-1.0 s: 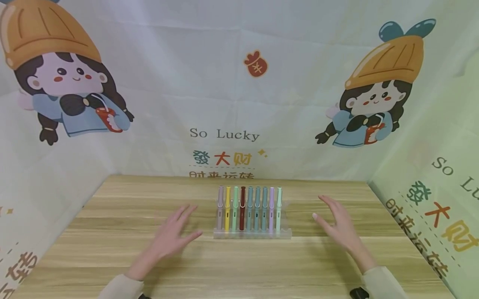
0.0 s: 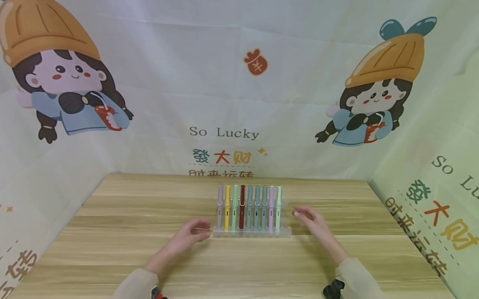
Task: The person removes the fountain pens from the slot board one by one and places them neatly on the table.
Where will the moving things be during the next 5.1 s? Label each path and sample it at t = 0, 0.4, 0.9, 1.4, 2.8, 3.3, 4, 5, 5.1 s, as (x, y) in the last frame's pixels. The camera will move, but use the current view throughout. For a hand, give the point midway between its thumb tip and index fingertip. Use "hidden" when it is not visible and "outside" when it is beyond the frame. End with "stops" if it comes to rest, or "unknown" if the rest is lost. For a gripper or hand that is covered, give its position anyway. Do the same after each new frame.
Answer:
pale mint fountain pen: (278, 208) (278, 208) (278, 208) (278, 208) (302, 213) (300, 223) stops
right hand: (285, 206) (275, 207) (272, 207) (272, 206) (292, 207) (291, 214) (289, 216) (288, 206) (286, 204)

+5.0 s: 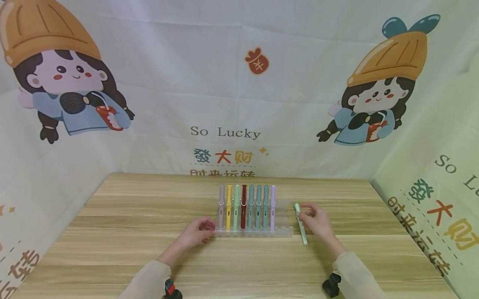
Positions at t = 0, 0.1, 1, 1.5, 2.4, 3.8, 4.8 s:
lilac fountain pen: (272, 208) (272, 208) (272, 208) (272, 208) (278, 202) (311, 216) (310, 224)
right hand: (290, 206) (287, 204) (271, 202) (267, 201) (271, 194) (300, 204) (298, 213)

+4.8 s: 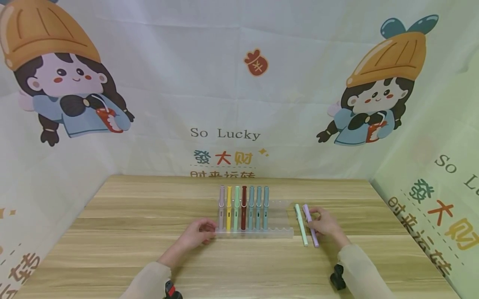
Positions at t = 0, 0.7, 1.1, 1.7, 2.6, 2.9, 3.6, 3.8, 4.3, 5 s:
gray-blue fountain pen: (266, 208) (266, 208) (266, 208) (266, 208) (266, 208) (266, 208) (266, 208) (266, 207) (270, 204) (289, 204)
right hand: (298, 213) (297, 212) (297, 210) (284, 203) (264, 203) (262, 203) (261, 202) (260, 201) (264, 195) (281, 195)

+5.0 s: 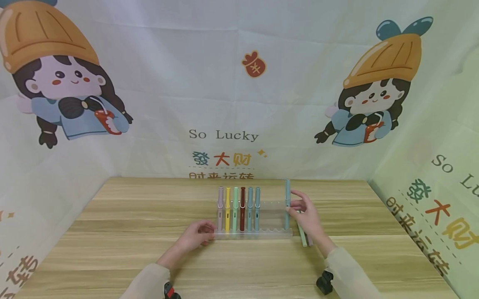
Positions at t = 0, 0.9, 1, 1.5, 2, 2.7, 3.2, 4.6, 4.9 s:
gray-blue fountain pen: (287, 204) (311, 212) (312, 215) (316, 223) (316, 227) stops
right hand: (280, 196) (301, 203) (302, 204) (304, 211) (304, 215) (301, 215) (302, 214) (261, 204) (256, 204)

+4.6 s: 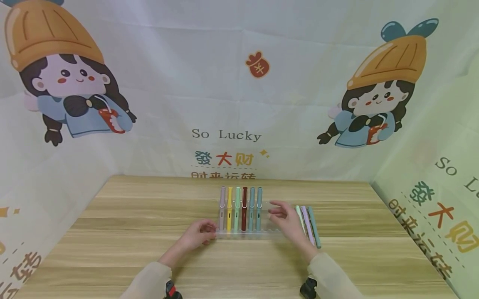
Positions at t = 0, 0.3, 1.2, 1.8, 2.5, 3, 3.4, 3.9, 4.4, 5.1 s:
blue fountain pen: (259, 209) (259, 209) (259, 210) (263, 205) (283, 205) (299, 209) (310, 212) (324, 220) (324, 226) (321, 227)
right hand: (263, 205) (258, 204) (254, 203) (258, 196) (276, 196) (291, 200) (300, 203) (313, 209) (312, 214) (309, 216)

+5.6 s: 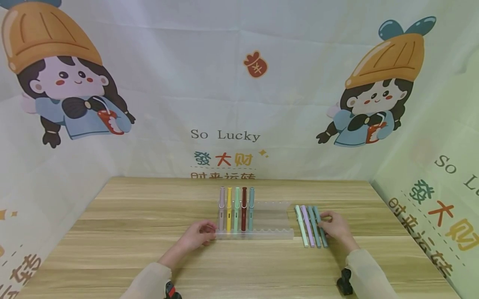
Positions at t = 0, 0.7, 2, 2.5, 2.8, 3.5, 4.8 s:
gray-blue fountain pen: (251, 210) (251, 210) (251, 210) (251, 210) (251, 210) (253, 206) (297, 205)
right hand: (309, 215) (299, 206) (253, 204) (248, 202) (247, 202) (249, 196) (290, 195)

